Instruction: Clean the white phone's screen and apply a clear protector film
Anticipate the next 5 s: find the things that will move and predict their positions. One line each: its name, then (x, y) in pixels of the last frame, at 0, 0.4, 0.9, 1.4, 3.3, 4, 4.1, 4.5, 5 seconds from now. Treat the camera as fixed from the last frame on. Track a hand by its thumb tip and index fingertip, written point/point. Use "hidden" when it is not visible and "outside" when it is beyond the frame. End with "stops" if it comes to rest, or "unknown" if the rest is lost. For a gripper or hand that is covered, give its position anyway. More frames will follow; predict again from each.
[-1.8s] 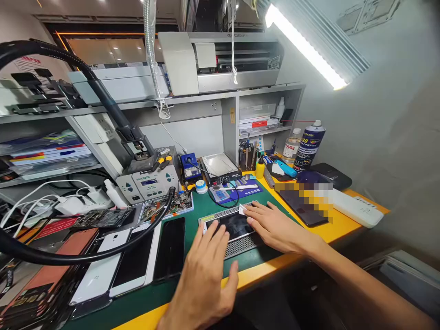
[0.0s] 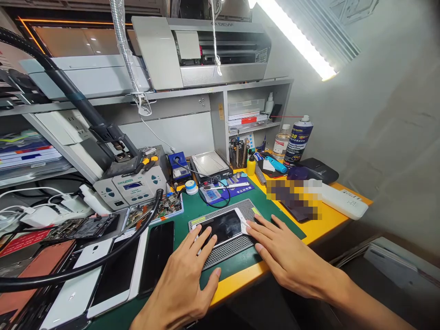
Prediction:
small white cleaning wipe: (245, 227) (237, 233) (225, 238) (202, 247) (250, 283) (254, 291) (251, 298) (241, 290) (231, 283)
left hand: (214, 268)/(217, 236) (213, 270)/(218, 237) (189, 263)/(198, 226) (180, 252)/(195, 223) unknown
right hand: (257, 247)/(244, 229) (246, 259)/(233, 236) (233, 265)/(222, 241) (211, 277)/(201, 253) (265, 315)/(246, 268) (254, 287)/(250, 300) (250, 289)/(248, 307) (250, 295)/(249, 301) (240, 285)/(235, 293)

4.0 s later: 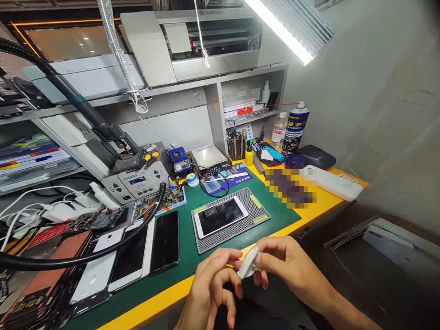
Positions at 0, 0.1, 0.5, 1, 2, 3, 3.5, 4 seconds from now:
small white cleaning wipe: (248, 262) (245, 268) (237, 262) (227, 256) (230, 270) (237, 263) (231, 267) (236, 223)
left hand: (231, 252)/(244, 261) (235, 259)/(244, 255) (230, 248)/(239, 270) (219, 238)/(222, 265) (225, 245)/(227, 262) (224, 256)/(232, 267) unknown
right hand: (247, 258)/(245, 270) (244, 260)/(244, 276) (244, 264)/(244, 271) (234, 256)/(231, 264) (242, 272)/(241, 279) (238, 249)/(225, 246) (234, 259)/(229, 269) (235, 215)/(237, 224)

